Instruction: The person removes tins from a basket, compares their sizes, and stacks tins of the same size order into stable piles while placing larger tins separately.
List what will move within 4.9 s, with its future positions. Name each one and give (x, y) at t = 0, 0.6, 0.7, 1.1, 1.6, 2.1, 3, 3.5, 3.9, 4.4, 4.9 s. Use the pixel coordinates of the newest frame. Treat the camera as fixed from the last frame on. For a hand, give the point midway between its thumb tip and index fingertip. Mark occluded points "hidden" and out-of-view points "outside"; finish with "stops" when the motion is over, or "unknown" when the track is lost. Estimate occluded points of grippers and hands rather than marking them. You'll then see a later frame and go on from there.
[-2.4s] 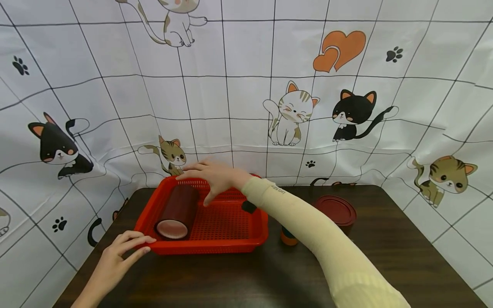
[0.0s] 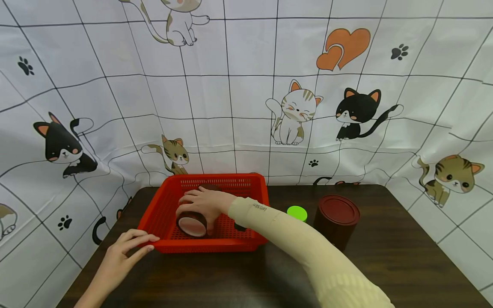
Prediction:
tall maroon tin with white lid: (198, 212) (201, 211) (201, 211) (203, 211) (205, 211) (208, 206) (212, 200) (216, 196) (223, 192) (234, 186) (255, 176)
right hand: (189, 224) (190, 225) (190, 225) (189, 223) (189, 217) (192, 207) (201, 192) (207, 186) (216, 178) (232, 170) (256, 158)

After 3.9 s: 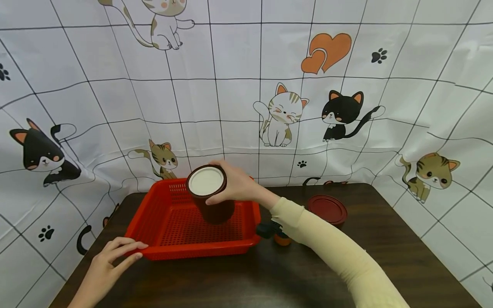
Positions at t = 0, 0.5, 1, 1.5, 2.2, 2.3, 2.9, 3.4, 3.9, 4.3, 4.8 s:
tall maroon tin with white lid: (212, 195) (223, 189) (243, 178) (269, 168) (322, 160) (329, 160) (359, 166) (373, 176) (375, 188) (374, 200) (369, 213)
right hand: (205, 182) (221, 173) (243, 160) (270, 149) (328, 140) (335, 141) (365, 148) (380, 159) (382, 172) (379, 184) (371, 196)

